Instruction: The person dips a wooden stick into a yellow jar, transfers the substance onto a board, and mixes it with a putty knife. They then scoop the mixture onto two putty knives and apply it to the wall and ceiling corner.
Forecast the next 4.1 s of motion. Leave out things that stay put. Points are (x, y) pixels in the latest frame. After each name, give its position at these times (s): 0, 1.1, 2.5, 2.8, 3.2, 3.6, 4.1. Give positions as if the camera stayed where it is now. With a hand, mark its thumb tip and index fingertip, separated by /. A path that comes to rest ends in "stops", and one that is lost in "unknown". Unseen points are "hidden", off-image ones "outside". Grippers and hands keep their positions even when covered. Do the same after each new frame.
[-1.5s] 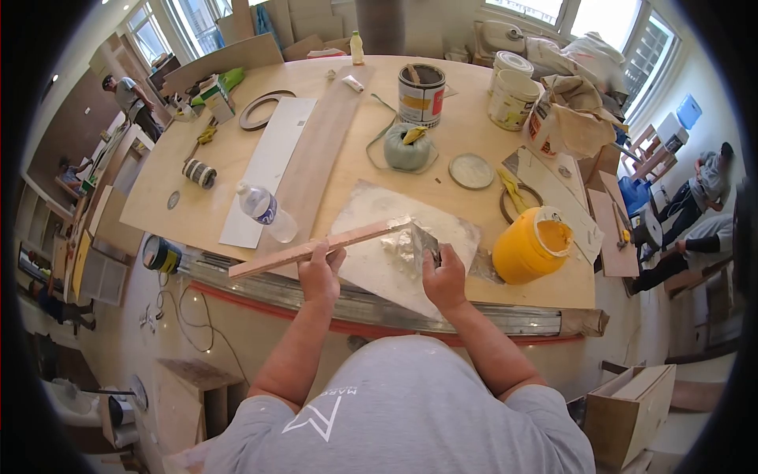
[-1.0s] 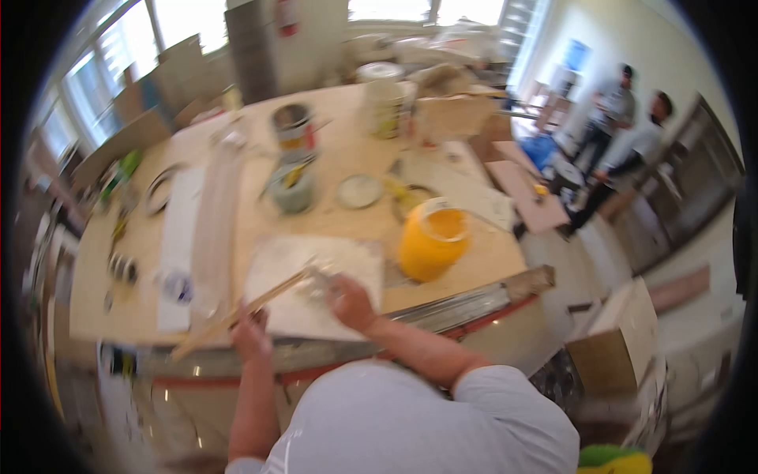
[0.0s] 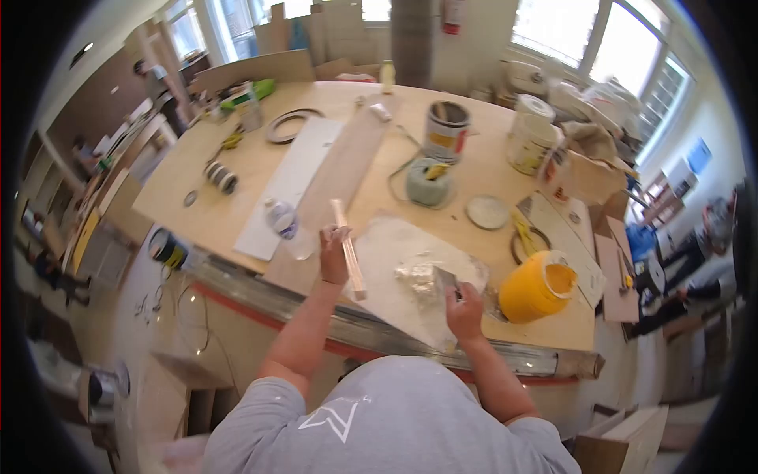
wooden stick: (349, 249) (347, 232) stops
metal putty knife: (447, 283) (418, 254) (375, 268) (383, 279) (381, 275) (420, 272) (414, 260)
metal putty knife: (494, 303) (494, 303) (494, 303) (497, 324) (495, 337) (457, 340) (448, 335)
left hand: (347, 241)/(347, 231) (403, 261)/(402, 253) (370, 275)/(367, 252) (386, 286)/(390, 270) (383, 283)/(382, 273) (417, 279)/(419, 268) (404, 272)/(406, 268)
right hand: (449, 289)/(454, 289) (507, 311)/(532, 318) (489, 332)/(501, 305) (487, 337)/(507, 311) (497, 335)/(501, 334) (473, 339)/(468, 333) (465, 329)/(457, 324)

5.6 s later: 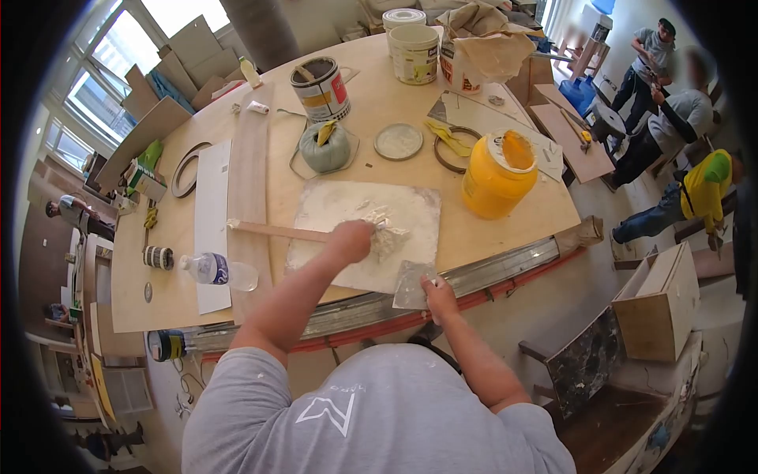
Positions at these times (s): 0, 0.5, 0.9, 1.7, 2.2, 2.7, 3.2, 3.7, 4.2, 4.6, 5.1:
metal putty knife: (373, 228) (368, 226) (332, 249) (349, 227) (361, 213) (348, 251) (363, 231) (361, 228) (358, 225) (344, 266) (347, 214)
metal putty knife: (415, 286) (413, 288) (413, 285) outside hidden outside (436, 299) (426, 288) (425, 287) (422, 288) (444, 279)
left hand: (361, 239)/(367, 234) (358, 229)/(359, 227) (329, 257)/(329, 256) unknown

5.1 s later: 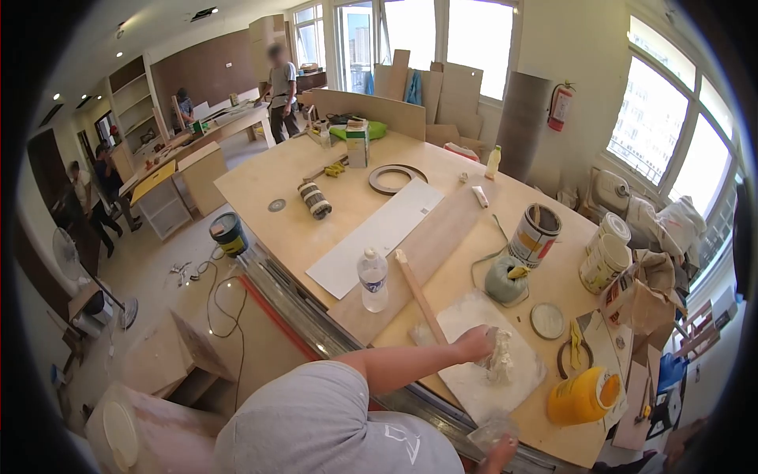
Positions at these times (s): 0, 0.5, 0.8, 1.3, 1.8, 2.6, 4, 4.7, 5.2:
metal putty knife: (491, 341) (481, 364) (472, 349) (456, 323) (478, 330) (478, 310) (504, 384) (488, 372) (493, 361)
metal putty knife: (493, 433) (508, 377) (499, 359) (505, 348) (498, 347) (490, 376) (512, 401) (499, 416) (499, 417)
left hand: (486, 345)/(488, 337) (474, 369)/(495, 358) (461, 357)/(485, 348) (447, 331)/(459, 319) (458, 334)/(475, 327) (470, 309)/(478, 312) (489, 381)/(503, 384) (475, 371)/(481, 376) (487, 353)/(492, 358)
right hand: (508, 429)/(506, 425) (519, 377)/(515, 368) (488, 362)/(500, 355) (515, 354)/(516, 348) (507, 352)/(504, 344) (499, 372)/(497, 366) (524, 402)/(520, 401) (508, 416)/(507, 415) (509, 415)/(507, 415)

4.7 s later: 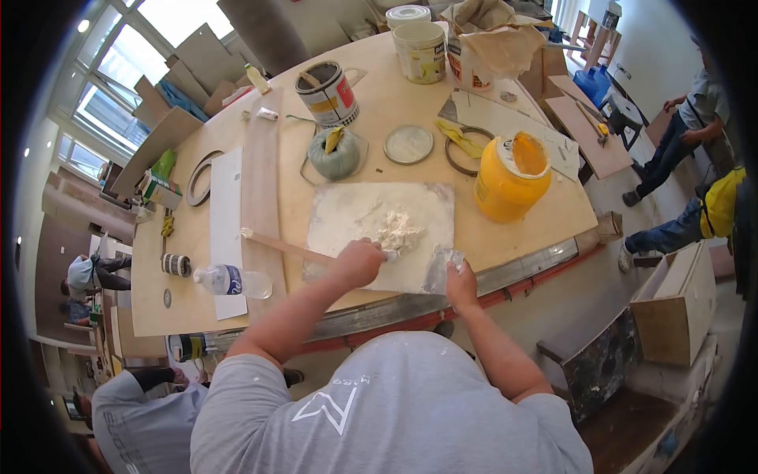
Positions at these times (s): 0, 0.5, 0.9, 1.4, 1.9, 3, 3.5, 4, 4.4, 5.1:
metal putty knife: (384, 250) (376, 237) (367, 234) (383, 268) (384, 243) (414, 221) (360, 229) (360, 226) (370, 272) (381, 231)
left hand: (370, 261)/(383, 257) (361, 238)/(374, 235) (356, 242)/(358, 239) (378, 265)/(377, 261) (376, 257)/(379, 255) (401, 222)/(413, 221) (349, 235)/(353, 227) (358, 230)/(358, 227) (361, 266)/(359, 262) (366, 227)/(379, 222)

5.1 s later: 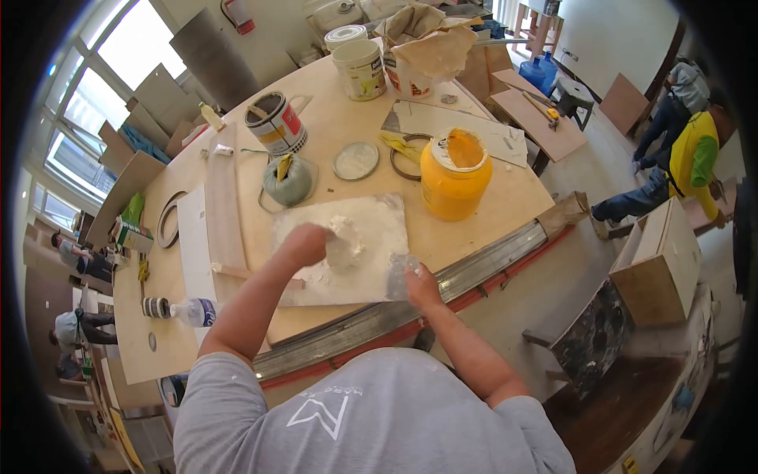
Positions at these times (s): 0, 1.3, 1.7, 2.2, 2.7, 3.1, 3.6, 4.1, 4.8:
metal putty knife: (335, 246) (322, 297) (325, 231) (331, 222) (327, 302) (321, 230) (324, 248) (326, 260) (344, 266)
left hand: (321, 244)/(333, 238) (317, 307)/(313, 302) (321, 239)/(322, 235) (320, 228)/(327, 221) (317, 295)/(320, 296) (314, 240)/(315, 238) (318, 251)/(324, 249) (312, 262)/(317, 257) (329, 264)/(328, 262)
right hand: (408, 267)/(410, 265) (400, 278)/(403, 276) stops

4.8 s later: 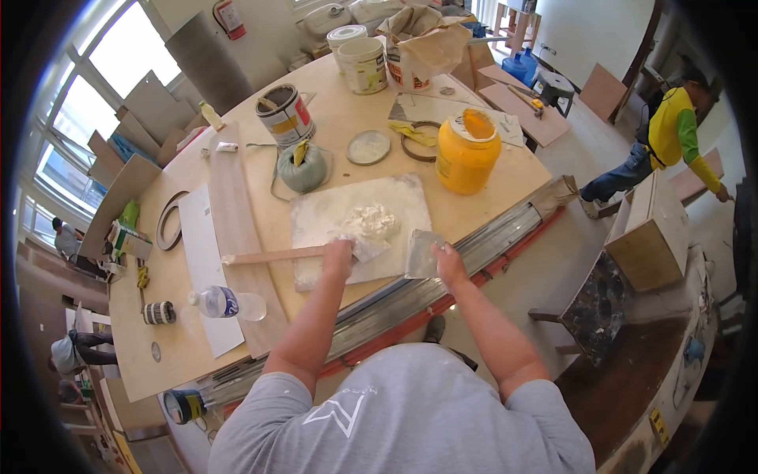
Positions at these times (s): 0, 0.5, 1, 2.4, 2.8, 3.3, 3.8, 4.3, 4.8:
metal putty knife: (366, 245) (369, 249) (354, 260) (583, 401) (544, 397) (541, 409) (393, 271) (348, 248) (352, 227)
metal putty knife: (424, 255) (429, 284) (413, 284) (570, 427) (597, 438) (565, 402) (548, 398) (522, 386) (514, 386)
left hand: (351, 245)/(349, 243) (362, 263)/(369, 260) (341, 261)/(343, 253) (602, 390)/(598, 397) (569, 384)/(560, 384) (541, 408)/(550, 403) (380, 272)/(373, 270) (329, 261)/(330, 258) (352, 234)/(351, 228)
right hand: (434, 244)/(430, 245) (443, 276)/(438, 275) (426, 279)/(421, 271) (587, 431)/(583, 418) (607, 444)/(607, 429) (580, 411)/(575, 397) (565, 406)/(560, 391) (541, 395)/(535, 380) (533, 391)/(528, 377)

